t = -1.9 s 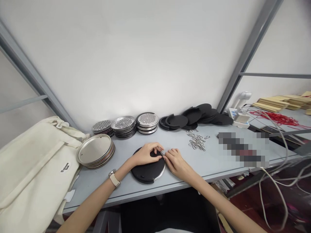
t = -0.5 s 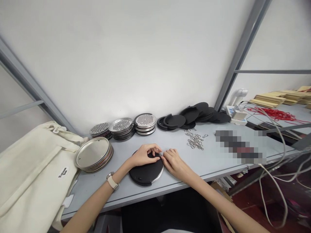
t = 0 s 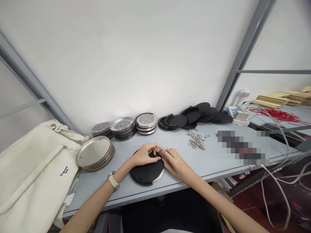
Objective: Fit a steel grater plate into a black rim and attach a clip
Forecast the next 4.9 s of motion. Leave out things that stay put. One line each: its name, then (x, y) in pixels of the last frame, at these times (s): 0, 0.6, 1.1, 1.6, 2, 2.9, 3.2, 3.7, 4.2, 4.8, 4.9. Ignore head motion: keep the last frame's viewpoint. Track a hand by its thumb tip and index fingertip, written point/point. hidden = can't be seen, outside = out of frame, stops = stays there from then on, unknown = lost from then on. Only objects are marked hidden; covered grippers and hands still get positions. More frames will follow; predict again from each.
perforated steel case with black cover: (147, 167) (146, 168) (145, 167) (137, 160) (135, 158) (188, 134) (189, 133) (185, 127) (151, 112) (146, 117) (146, 117)
left hand: (160, 159)/(162, 152) (158, 147)/(160, 149) (156, 145)/(158, 147) (146, 138)/(151, 141) (140, 134)/(145, 138) (148, 142)/(151, 143) (150, 145)/(152, 146) (150, 146)/(153, 146) stops
right hand: (164, 160)/(159, 156) (162, 172)/(158, 156) (156, 182)/(155, 156) (144, 172)/(148, 154) (143, 152)/(143, 150) (193, 140)/(196, 140) (195, 137)/(199, 140) (191, 132)/(193, 134) (158, 109)/(155, 114) (151, 115)/(153, 122) (150, 115)/(153, 123)

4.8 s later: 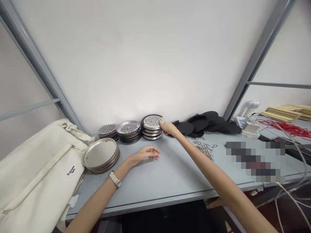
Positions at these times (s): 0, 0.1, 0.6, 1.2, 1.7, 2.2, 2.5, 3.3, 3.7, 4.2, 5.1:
plain round steel tray: (100, 153) (100, 153) (100, 153) (102, 151) (101, 146) (158, 164) (162, 166) (155, 160) (155, 160) (155, 160) (155, 162)
thin steel grater plate: (107, 129) (107, 129) (107, 129) (107, 129) (107, 129) (107, 129) (107, 129) (108, 129) (109, 129) (104, 116) (156, 160)
left hand: (159, 154)/(161, 154) (159, 154)/(161, 154) (159, 155)/(161, 155) (119, 148)/(116, 147) (111, 148)/(111, 148) (158, 179)/(160, 181) (164, 183)/(166, 180) (108, 129)/(107, 128) (110, 131)/(110, 130) (110, 115)/(108, 115) (152, 155)/(152, 157)
right hand: (158, 120)/(160, 127) (158, 120)/(159, 128) (159, 119)/(166, 120) (162, 138)/(162, 134) (163, 141)/(162, 136) (163, 142)/(162, 138) (163, 142)/(161, 139) (159, 147)/(162, 149) (159, 146)/(162, 149) (158, 146)/(162, 149) (158, 144)/(161, 149)

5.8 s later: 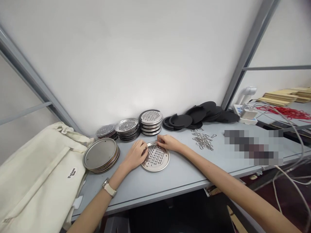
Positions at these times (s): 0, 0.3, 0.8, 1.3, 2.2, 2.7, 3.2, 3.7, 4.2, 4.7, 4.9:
left hand: (147, 149)/(148, 150) (148, 150)/(150, 152) (148, 150)/(152, 150) (150, 150)/(153, 148) (157, 167)/(154, 144) (157, 169)/(153, 142) (157, 168)/(153, 143) (157, 168)/(151, 147) (157, 169)/(152, 146) (154, 169)/(151, 142) (153, 169)/(151, 141)
right hand: (158, 143)/(159, 143) (157, 143)/(159, 143) (158, 143)/(159, 143) (158, 142)/(159, 142) (153, 143)/(154, 144) (153, 143)/(153, 144) (153, 142)/(153, 144) (154, 141)/(154, 144) (153, 143)/(151, 144) (154, 142)/(152, 142) (155, 140)/(152, 141)

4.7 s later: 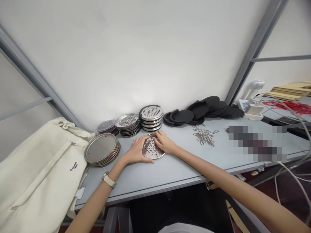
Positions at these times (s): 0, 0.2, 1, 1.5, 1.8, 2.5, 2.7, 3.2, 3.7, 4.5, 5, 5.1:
plain round steel tray: (153, 147) (154, 147) (154, 147) (155, 148) (155, 149) (158, 149) stops
thin steel grater plate: (153, 147) (154, 147) (154, 147) (155, 147) (155, 148) (158, 148) stops
right hand: (154, 137)/(152, 138) (155, 135)/(152, 136) (155, 136)/(152, 136) (156, 136)/(154, 139) (156, 137)/(154, 139) (158, 135)/(157, 137) (158, 135)/(155, 136) (158, 135)/(156, 134) (156, 134)/(158, 138) (154, 147)/(154, 133) stops

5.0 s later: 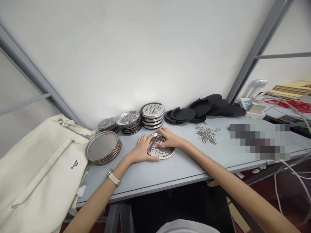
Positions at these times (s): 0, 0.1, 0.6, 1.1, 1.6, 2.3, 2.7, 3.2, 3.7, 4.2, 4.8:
right hand: (156, 146)/(156, 135) (156, 146)/(156, 135) (163, 148)/(158, 132) (159, 149)/(156, 132) (165, 155)/(154, 135) (166, 157)/(152, 136) (166, 156)/(153, 137) (166, 157)/(154, 136) (169, 165)/(154, 145) (169, 164)/(154, 147) (169, 163)/(153, 143)

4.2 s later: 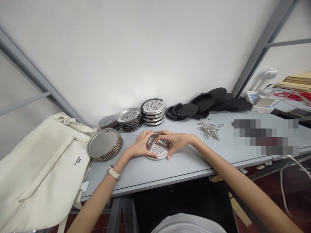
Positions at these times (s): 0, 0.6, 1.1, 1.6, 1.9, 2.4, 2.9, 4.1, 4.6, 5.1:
plain round steel tray: (157, 146) (157, 146) (159, 141) (164, 142) (165, 139) (164, 140) (163, 145) stops
thin steel grater plate: (157, 146) (157, 146) (159, 141) (166, 141) (168, 139) (169, 140) (170, 146) (170, 146) hidden hidden
perforated steel lid: (128, 115) (128, 115) (128, 115) (128, 115) (128, 115) (129, 114) (128, 113) (154, 132) (161, 139) (161, 140)
left hand: (158, 159)/(157, 132) (158, 157)/(157, 132) (153, 138)/(154, 135) (153, 137)/(154, 133) (149, 137)/(149, 126) (132, 121)/(132, 119) (127, 117)/(129, 117) (140, 126)/(140, 130) (149, 135)/(148, 136) (149, 133)/(149, 136)
right hand: (170, 161)/(155, 143) (170, 159)/(154, 140) (174, 141)/(163, 138) (172, 132)/(165, 134) (172, 131)/(165, 132) (172, 132)/(165, 134) (170, 128)/(165, 131) (175, 111)/(167, 123) (168, 128)/(174, 132) (167, 129)/(175, 135)

